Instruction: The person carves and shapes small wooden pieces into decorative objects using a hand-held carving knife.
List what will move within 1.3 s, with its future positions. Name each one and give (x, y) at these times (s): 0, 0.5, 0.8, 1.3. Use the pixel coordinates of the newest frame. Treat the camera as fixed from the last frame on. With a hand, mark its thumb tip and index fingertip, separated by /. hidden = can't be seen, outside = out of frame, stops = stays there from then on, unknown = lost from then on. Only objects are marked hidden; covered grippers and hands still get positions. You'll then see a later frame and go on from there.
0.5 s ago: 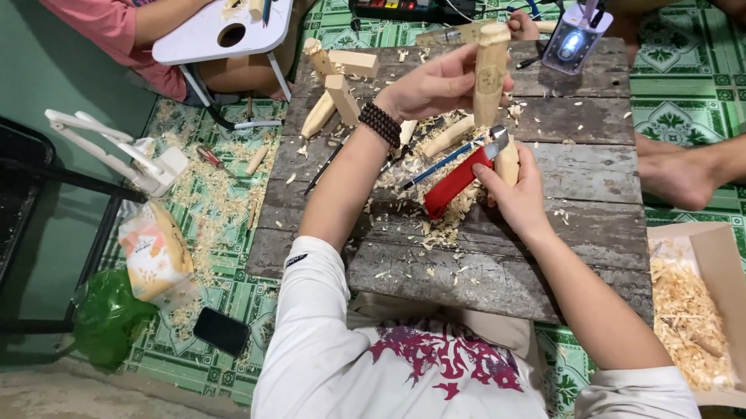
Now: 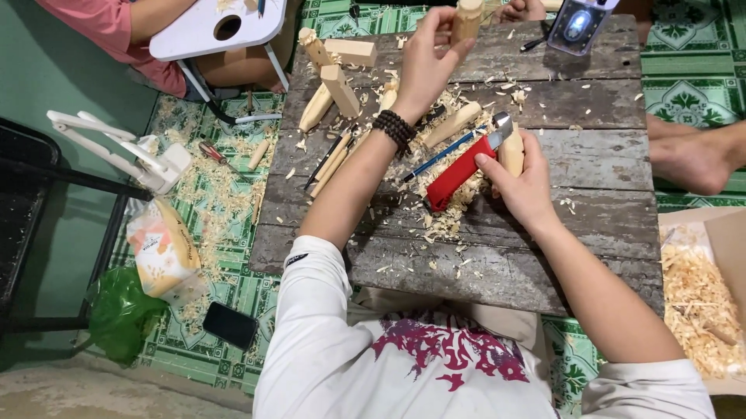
carved wooden cylinder figure: (467, 21) (469, 42) stops
red-handled carving knife: (462, 171) (462, 171) (462, 171) (482, 158)
left hand: (471, 41)/(460, 17) (474, 57)/(458, 43) (479, 68)/(437, 20) (475, 180)/(477, 144)

